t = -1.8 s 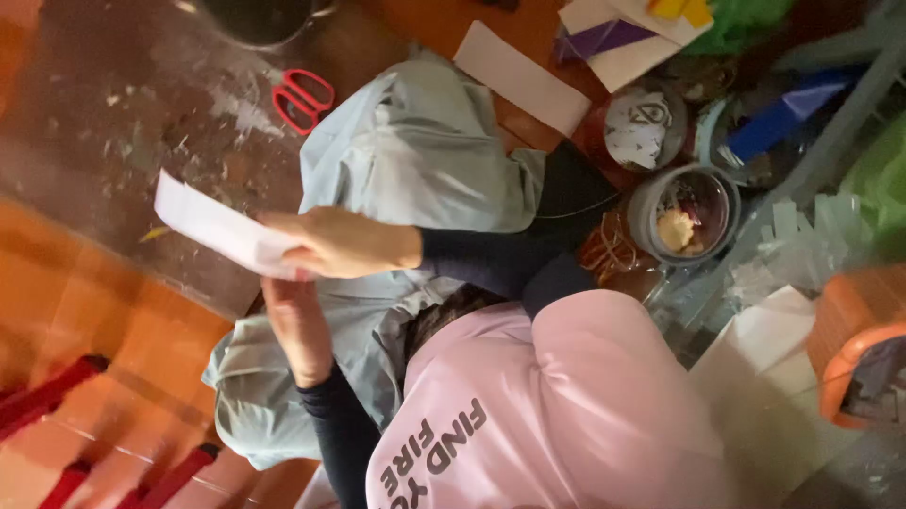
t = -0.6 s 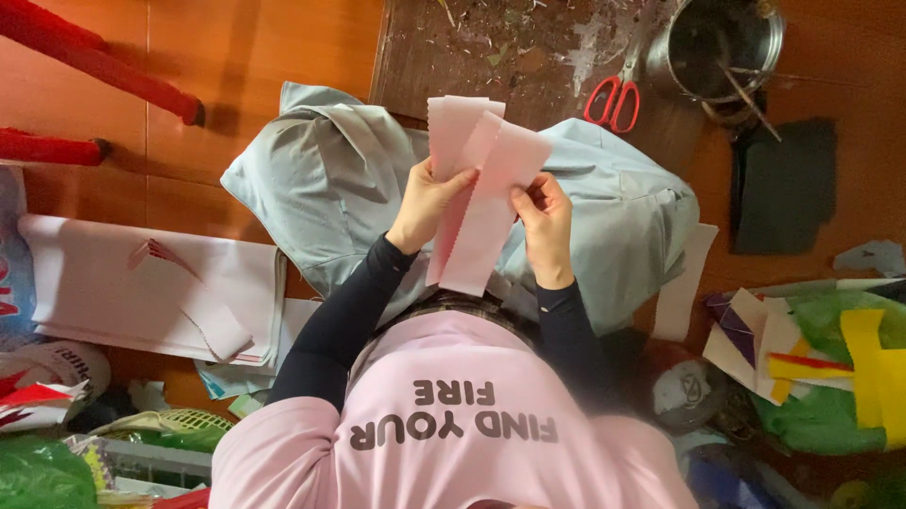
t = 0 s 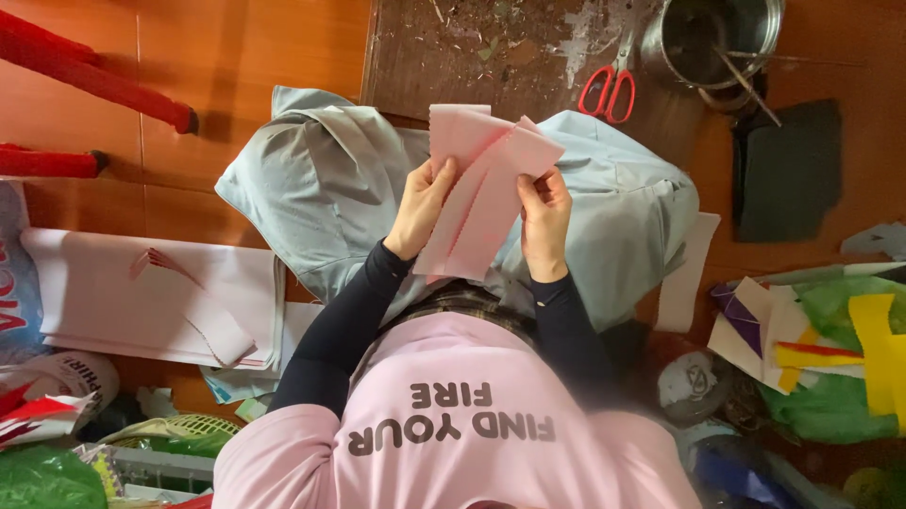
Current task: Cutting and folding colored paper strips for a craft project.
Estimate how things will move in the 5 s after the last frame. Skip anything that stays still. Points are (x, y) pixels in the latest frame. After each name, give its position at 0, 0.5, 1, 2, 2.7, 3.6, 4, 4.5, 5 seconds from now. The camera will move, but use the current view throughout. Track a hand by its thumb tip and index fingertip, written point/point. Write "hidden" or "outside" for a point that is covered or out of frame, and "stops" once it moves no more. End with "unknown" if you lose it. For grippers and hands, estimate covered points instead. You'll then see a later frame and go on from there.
stack of red paper strips with pale backs: (478, 191) (482, 197) (454, 174) (484, 217) (492, 227) (498, 236) (490, 232) (486, 227) (480, 236)
left hand: (450, 162)/(469, 163) (475, 180)/(493, 164) (436, 145)/(474, 133) (475, 184)/(509, 178) (485, 209)/(515, 187) (502, 224)/(530, 189) (488, 214)/(524, 195) (485, 209)/(515, 194) (482, 202)/(521, 194)
right hand: (523, 176)/(523, 172) (510, 175)/(509, 164) (464, 220)/(459, 197) (534, 192)/(536, 182) (552, 179)/(553, 153) (545, 176)/(548, 157) (540, 174)/(542, 156) (532, 184)/(541, 168) (532, 183)/(533, 170)

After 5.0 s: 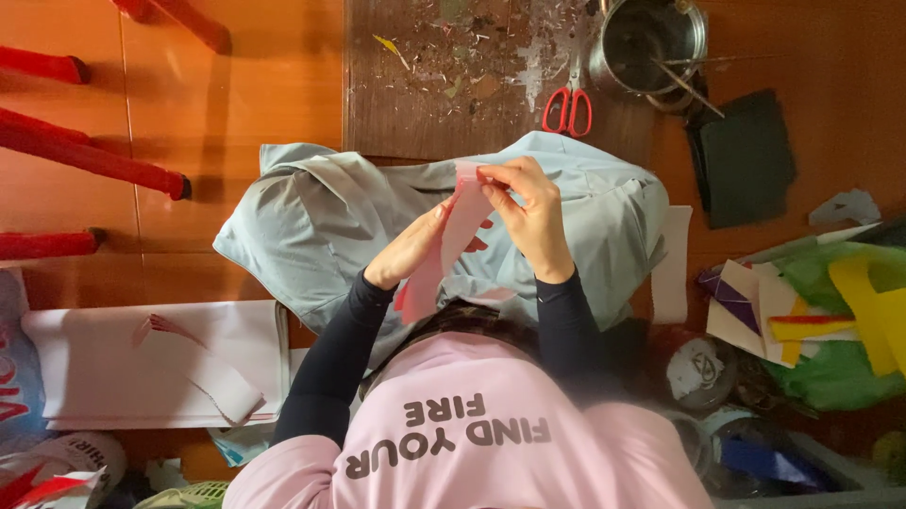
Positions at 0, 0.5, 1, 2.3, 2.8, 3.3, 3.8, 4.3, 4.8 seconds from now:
stack of red paper strips with pale backs: (446, 240) (448, 233) (450, 226) (474, 241) (472, 239) (468, 240) stops
left hand: (443, 207)/(480, 199) (442, 208)/(480, 192) (456, 227)/(480, 186) (479, 211)/(500, 216) (489, 212)/(512, 208) (485, 211)/(509, 204) (480, 204)/(502, 198) stops
right hand: (486, 185)/(484, 172) (490, 185)/(495, 177) (494, 183)/(498, 179) (513, 200)/(513, 190) (512, 194)/(512, 187) (500, 194)/(502, 182) (505, 191)/(501, 178) (503, 192)/(510, 182) (507, 192)/(513, 184)

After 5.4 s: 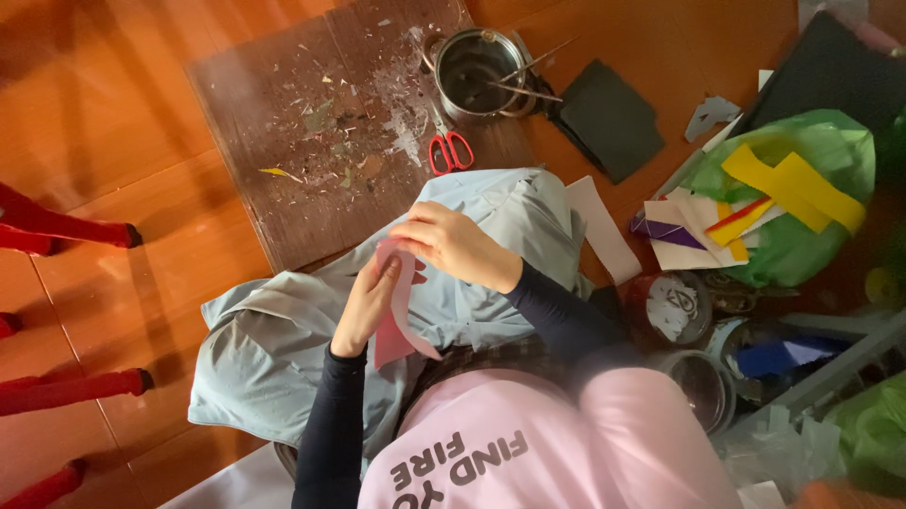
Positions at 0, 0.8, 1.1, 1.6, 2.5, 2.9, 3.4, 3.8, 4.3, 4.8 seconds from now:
stack of red paper strips with pale backs: (396, 301) (396, 286) (409, 292) (421, 271) (397, 236) (401, 236) (403, 263) (396, 287) (403, 314) (394, 321)
left hand: (396, 260)/(413, 251) (409, 273)/(386, 220) (416, 281)/(394, 227) (383, 315)/(395, 290) (326, 263)/(332, 237) (330, 265)/(347, 252) (321, 297)/(341, 282) (323, 344)/(334, 351) (322, 349)/(338, 338) (407, 319)/(415, 321)
right hand: (402, 248)/(394, 233) (422, 259)/(410, 249) (424, 280)/(408, 273) (463, 230)/(449, 231) (474, 205)/(466, 214) (476, 204)/(466, 210) (476, 231)/(461, 228) (482, 233)/(475, 238) (457, 257)/(455, 265) (424, 248)/(410, 253)

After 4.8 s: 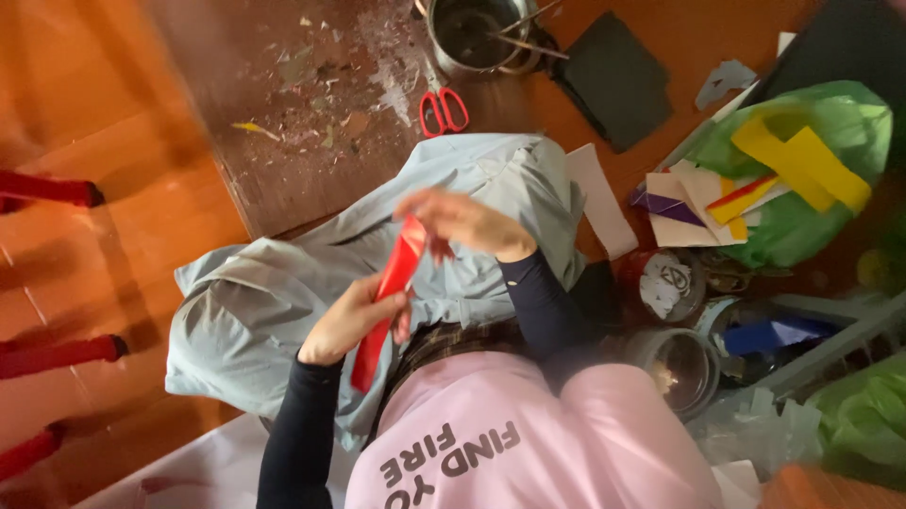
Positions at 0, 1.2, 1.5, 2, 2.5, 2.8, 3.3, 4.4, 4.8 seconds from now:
stack of red paper strips with pale backs: (391, 300) (396, 262) (397, 263) (401, 272) (403, 278) (406, 281) (409, 230) (444, 197) (442, 177)
left hand: (404, 297)/(412, 298) (391, 240)/(411, 254) (393, 239)/(408, 254) (397, 242)/(414, 258) (402, 248)/(418, 266) (408, 249)/(422, 268) (399, 214)/(423, 230) (430, 228)/(449, 234) (424, 219)/(441, 228)
right hand: (425, 224)/(409, 229) (391, 222)/(395, 223) (392, 216)/(394, 221) (393, 209)/(393, 214) (399, 200)/(397, 208) (412, 190)/(410, 195) (480, 164)/(480, 171) (427, 196)/(430, 206) (421, 201)/(421, 216)

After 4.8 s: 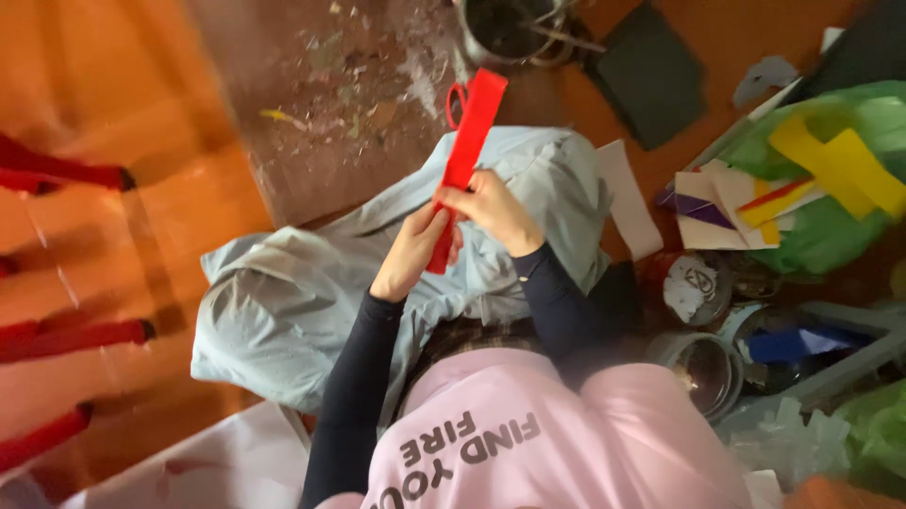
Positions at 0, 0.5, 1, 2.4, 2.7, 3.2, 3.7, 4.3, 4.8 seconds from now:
stack of red paper strips with pale backs: (462, 167) (440, 188) (455, 183) (432, 220) (415, 206) (355, 204) (299, 213) (311, 217) (299, 216)
red-handled scissors: (459, 89) (459, 89) (459, 89) (459, 89) (459, 89) (459, 89) (459, 89) (493, 87) (483, 73)
left hand: (443, 209)/(460, 218) (424, 215)/(441, 228) (424, 234)/(440, 251) (409, 245)/(413, 268) (364, 241)/(368, 240) (279, 212)/(279, 202) (299, 211)/(295, 191) (307, 211)/(311, 201) (291, 208)/(296, 201)
right hand: (441, 191)/(441, 206) (423, 202)/(429, 217) (436, 188)/(439, 198) (453, 161)/(451, 170) (465, 155)/(460, 158) (437, 198)/(436, 198) (441, 140)/(447, 139) (483, 126)/(483, 90) (468, 123)/(472, 90)

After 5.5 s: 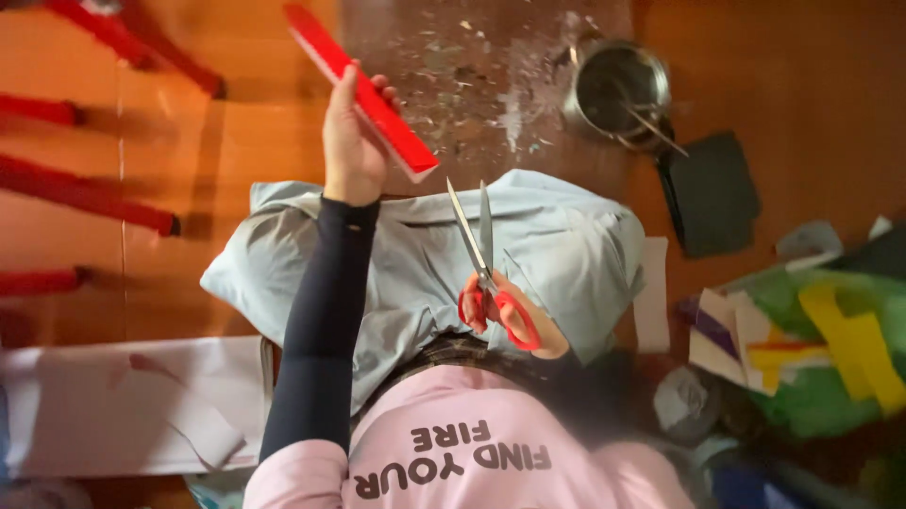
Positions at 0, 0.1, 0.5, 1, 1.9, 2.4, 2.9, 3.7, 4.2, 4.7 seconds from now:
stack of red paper strips with pale backs: (361, 93) (355, 95) (335, 106) (371, 115) (420, 150) (432, 187) (462, 226) (483, 219) (492, 207) (500, 197)
red-handled scissors: (487, 279) (445, 291) (355, 277) (313, 268) (340, 238) (369, 234) (452, 205) hidden hidden hidden
left hand: (345, 71)/(356, 62) (340, 77)/(349, 70) (326, 98)/(337, 82) (357, 104)/(377, 114) (414, 144)/(435, 144) (401, 134)/(412, 131) (451, 177)/(459, 176) (440, 255)/(453, 210) unknown
right hand: (508, 306)/(466, 290) (498, 304)/(452, 299) (492, 258)/(436, 274) (457, 260)/(420, 257) (456, 238)/(436, 253) (468, 251)/(434, 252) (484, 236)/(451, 241) (495, 220)/(505, 190) (499, 218)/(507, 188) (507, 208)/(512, 179)

